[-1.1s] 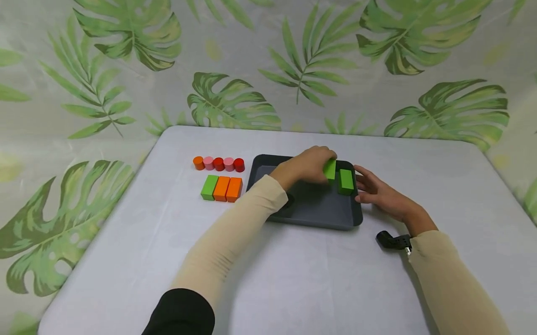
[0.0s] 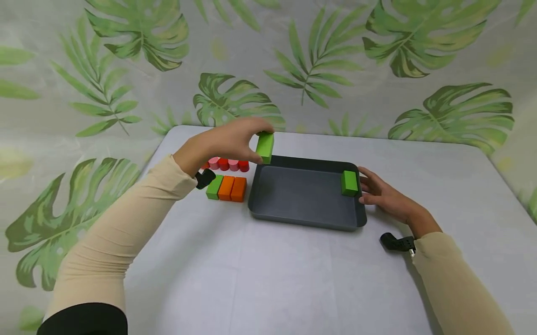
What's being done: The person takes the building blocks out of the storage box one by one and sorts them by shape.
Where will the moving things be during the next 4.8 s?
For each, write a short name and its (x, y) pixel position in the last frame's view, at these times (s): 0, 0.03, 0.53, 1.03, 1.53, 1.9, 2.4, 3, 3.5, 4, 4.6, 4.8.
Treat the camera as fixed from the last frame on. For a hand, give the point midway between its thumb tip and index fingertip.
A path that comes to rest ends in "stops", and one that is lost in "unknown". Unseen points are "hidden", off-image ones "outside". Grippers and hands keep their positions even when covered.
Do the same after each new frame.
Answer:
green rectangular block: (265, 147) (262, 147) (217, 155) (187, 170) (192, 178) (198, 182) (203, 184) stops
left hand: (272, 149) (269, 149) (222, 155) (193, 170) (199, 177) (205, 181) (210, 183) (212, 183) (212, 182) (223, 159) (267, 153) (293, 151)

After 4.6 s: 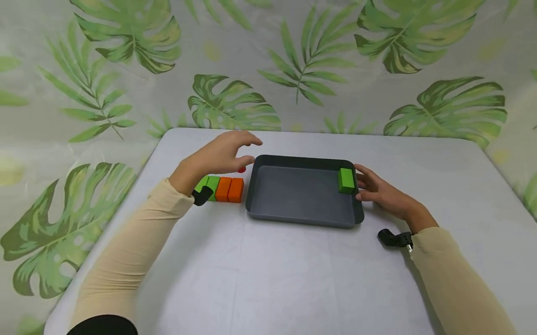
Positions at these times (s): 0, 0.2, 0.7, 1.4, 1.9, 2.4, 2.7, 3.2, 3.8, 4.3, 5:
green rectangular block: (347, 180) (347, 180) (347, 180) (347, 181) (348, 179) (349, 179) (346, 178) (316, 162) (271, 159) (210, 164) (177, 178)
left hand: (262, 153) (288, 150) (333, 164) (350, 179) (353, 182) (353, 181) (351, 180) (324, 165) (279, 162) (216, 165) (186, 178)

